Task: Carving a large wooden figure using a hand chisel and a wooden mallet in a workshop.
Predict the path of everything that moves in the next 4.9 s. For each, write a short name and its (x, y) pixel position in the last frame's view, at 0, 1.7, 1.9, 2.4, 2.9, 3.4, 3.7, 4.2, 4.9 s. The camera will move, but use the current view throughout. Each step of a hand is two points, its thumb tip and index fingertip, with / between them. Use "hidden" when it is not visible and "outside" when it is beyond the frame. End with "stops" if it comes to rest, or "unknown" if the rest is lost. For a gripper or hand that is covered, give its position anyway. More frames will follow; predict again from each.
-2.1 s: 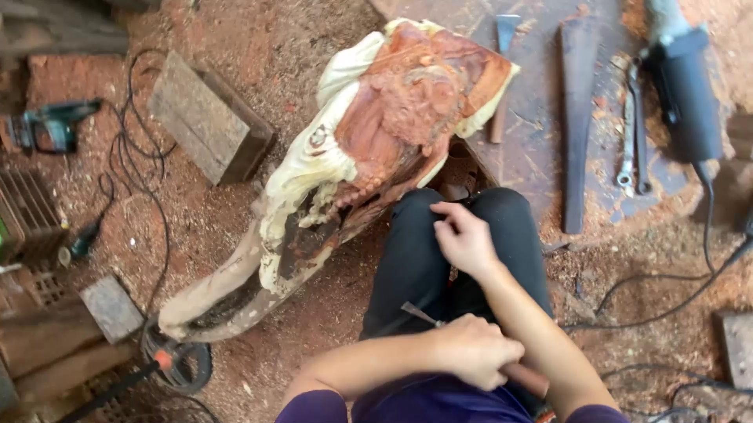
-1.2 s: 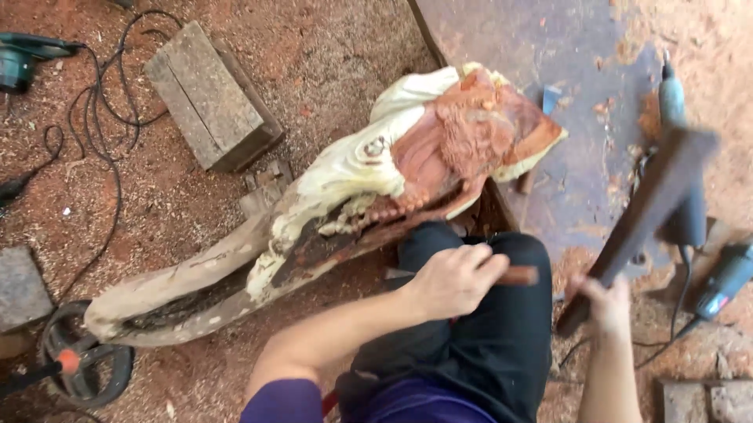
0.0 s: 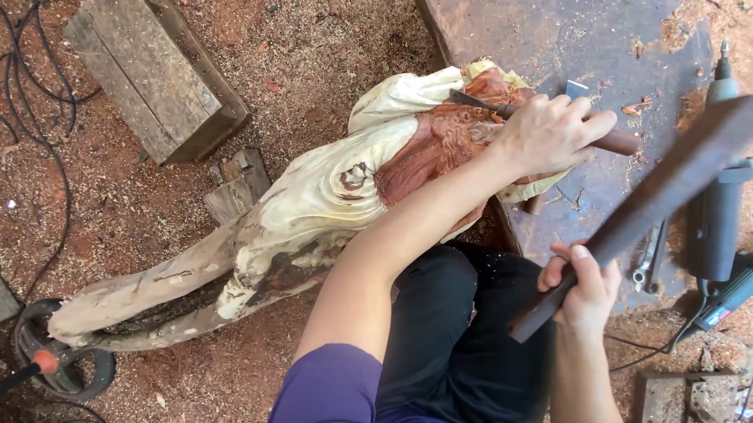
narrow chisel with dark wooden handle: (544, 122) hidden hidden (421, 59) (321, 243) (344, 294) (327, 296) (371, 295) (448, 323)
long dark wooden mallet: (641, 211) hidden (662, 76) (595, 318) (554, 359) (560, 357) (559, 351) (555, 358) (552, 370)

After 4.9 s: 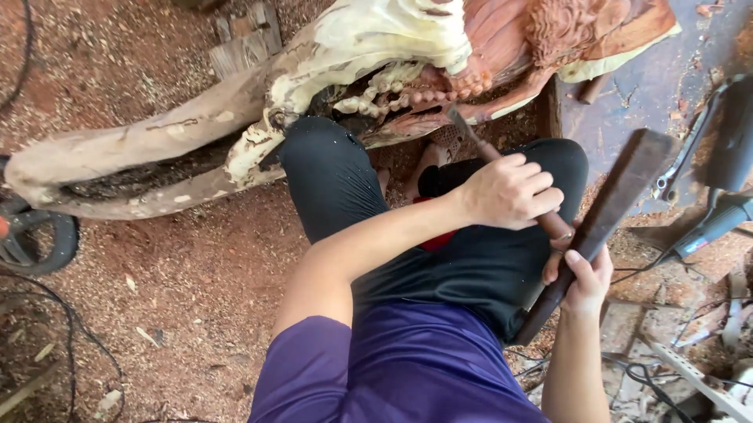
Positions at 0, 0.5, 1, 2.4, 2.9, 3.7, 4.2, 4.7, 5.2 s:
narrow chisel with dark wooden handle: (508, 174) (498, 157) (479, 145) (480, 149) (475, 157) (482, 155) (480, 150) (489, 144) (512, 142)
long dark wooden mallet: (600, 229) (663, 256) (658, 298) (583, 237) (563, 243) (574, 266) (575, 264) (567, 241) (610, 217)
left hand: (558, 212)/(549, 200) (554, 170)/(526, 184) (543, 167)/(512, 177) (526, 166)/(512, 179) (513, 169)/(505, 181) (524, 175)/(506, 191) (520, 172)/(506, 185) (539, 160)/(520, 177) (557, 152)/(545, 170)
right hand: (571, 253)/(576, 227) (594, 262)/(614, 244) (581, 261)/(605, 235) (553, 222)/(578, 234) (563, 223)/(576, 212) (564, 254)/(592, 237) (577, 220)/(589, 212) (581, 217)/(595, 202) (571, 257)/(569, 242)

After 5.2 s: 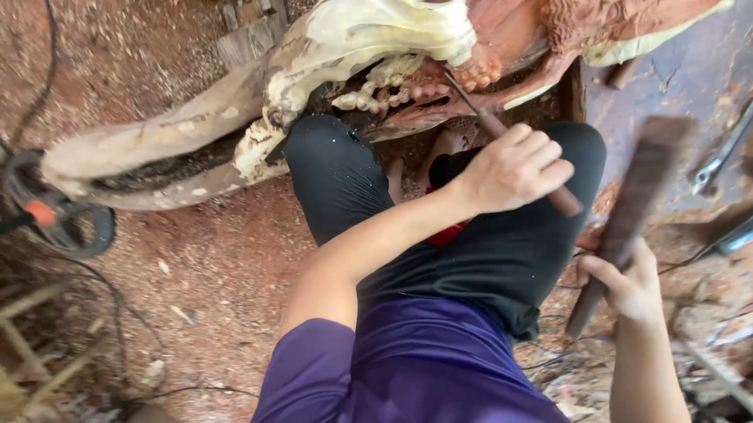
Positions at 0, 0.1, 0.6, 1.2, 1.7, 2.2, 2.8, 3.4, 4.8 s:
narrow chisel with dark wooden handle: (511, 143) (513, 155) (504, 130) (504, 128) (349, 192) (320, 194) (319, 193) (332, 196) hidden
long dark wooden mallet: (629, 217) (644, 231) (621, 237) (608, 207) (600, 235) (590, 215) (592, 213) (615, 192) (654, 127)
left hand: (560, 155)/(548, 173) (578, 156)/(563, 174) (583, 117)/(573, 135) (587, 101)/(578, 124) (434, 189)/(412, 191) (353, 172)/(336, 189) (352, 170)/(336, 189) (373, 178)/(352, 196) (713, 323)/(643, 337)
right hand: (583, 259)/(583, 242) (615, 261)/(602, 230) (610, 255)/(593, 226) (569, 229)/(562, 209) (567, 251)/(564, 235) (553, 227)/(563, 222) (555, 225)/(561, 221) (585, 199)/(600, 201) unknown

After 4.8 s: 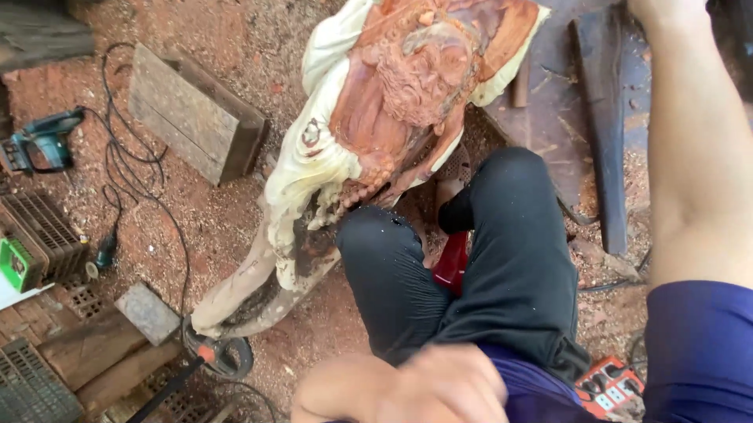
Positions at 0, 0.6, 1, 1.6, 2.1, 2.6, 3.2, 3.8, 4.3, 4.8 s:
long dark wooden mallet: (604, 123) (604, 123) (604, 123) (604, 123) (632, 173) outside outside outside outside outside
wide flat chisel with brown wooden handle: (521, 73) (530, 71) (510, 245) (535, 288) (579, 146) (568, 126) (610, 159) (560, 130) (554, 130) (561, 129)
left hand: outside (424, 266)/(423, 265) (490, 301)/(507, 298) (565, 292)/(583, 277) (631, 150)/(624, 157) (636, 125)/(611, 132) (681, 143)/(677, 140) (639, 147)/(618, 133) (625, 139)/(606, 139) (619, 132)/(606, 137)

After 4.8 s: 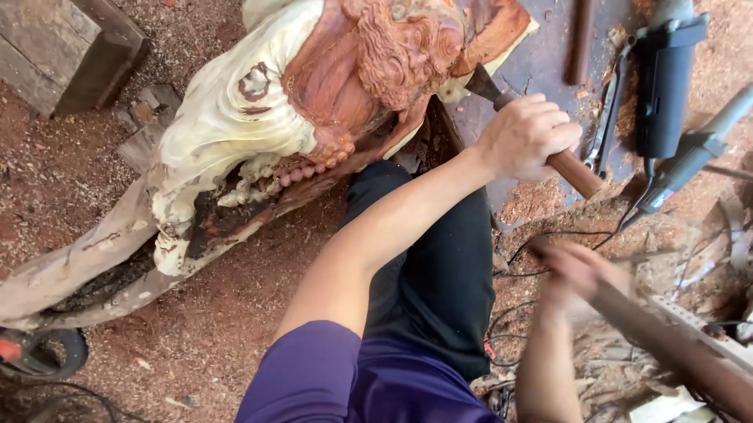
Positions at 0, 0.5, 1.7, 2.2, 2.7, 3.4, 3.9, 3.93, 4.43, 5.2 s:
long dark wooden mallet: (653, 335) (580, 253) (667, 324) (644, 153) (643, 158) (626, 163) (670, 306) (665, 303) (609, 182) (664, 288)
wide flat chisel with brown wooden handle: (533, 132) (532, 132) (549, 111) (550, 107) (541, 97) (535, 85) (526, 120) (524, 121) (521, 128) (544, 126)
left hand: (575, 146)/(561, 148) (559, 146)/(556, 142) (594, 124)/(578, 124) (597, 113)/(584, 110) (599, 103)/(589, 92) (569, 98)/(572, 92) (564, 139)/(555, 133) (562, 140)/(552, 135) (546, 152)/(547, 141) (582, 151)/(570, 152)
right hand: (568, 251)/(562, 258) (540, 236)/(546, 242) (623, 288)/(646, 298) (571, 224)/(582, 232) (536, 215)/(543, 221) (526, 230)/(533, 236) (600, 265)/(605, 273) (586, 257)/(589, 268) (525, 230)/(534, 237) (594, 262)/(634, 262)

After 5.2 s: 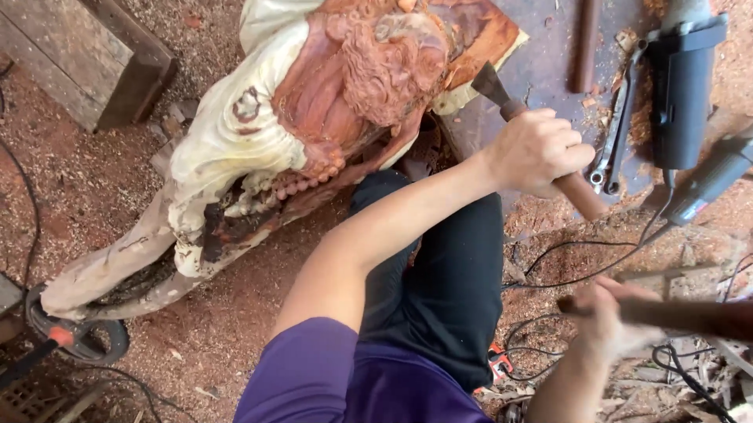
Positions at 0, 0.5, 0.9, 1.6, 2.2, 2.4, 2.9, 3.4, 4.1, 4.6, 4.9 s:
long dark wooden mallet: (671, 315) (655, 242) (662, 223) (655, 323) (690, 324) (682, 154) (697, 241) (670, 168) (698, 320) (584, 217) (666, 253)
wide flat chisel with brown wooden handle: (539, 141) (531, 121) (529, 132) (540, 128) (557, 114) (556, 101) (557, 122) (537, 118) (546, 100) stops
left hand: (579, 167)/(566, 168) (585, 142)/(565, 147) (570, 151)/(557, 148) (575, 147)/(577, 145) (603, 129)/(591, 131) (603, 121)/(591, 123) (620, 126)/(596, 133) (580, 122)/(573, 122) (586, 113)/(583, 111) (596, 95)/(588, 98) (576, 98)/(574, 100)
right hand: (599, 281)/(642, 283) (559, 252)/(560, 256) (554, 256)/(549, 254) (591, 259)/(595, 266) (646, 278)/(660, 292) (563, 235)/(581, 227) (589, 246)/(606, 239) (550, 231)/(554, 244) (664, 279)/(674, 294) (541, 224)/(552, 221) (563, 237)/(577, 237)

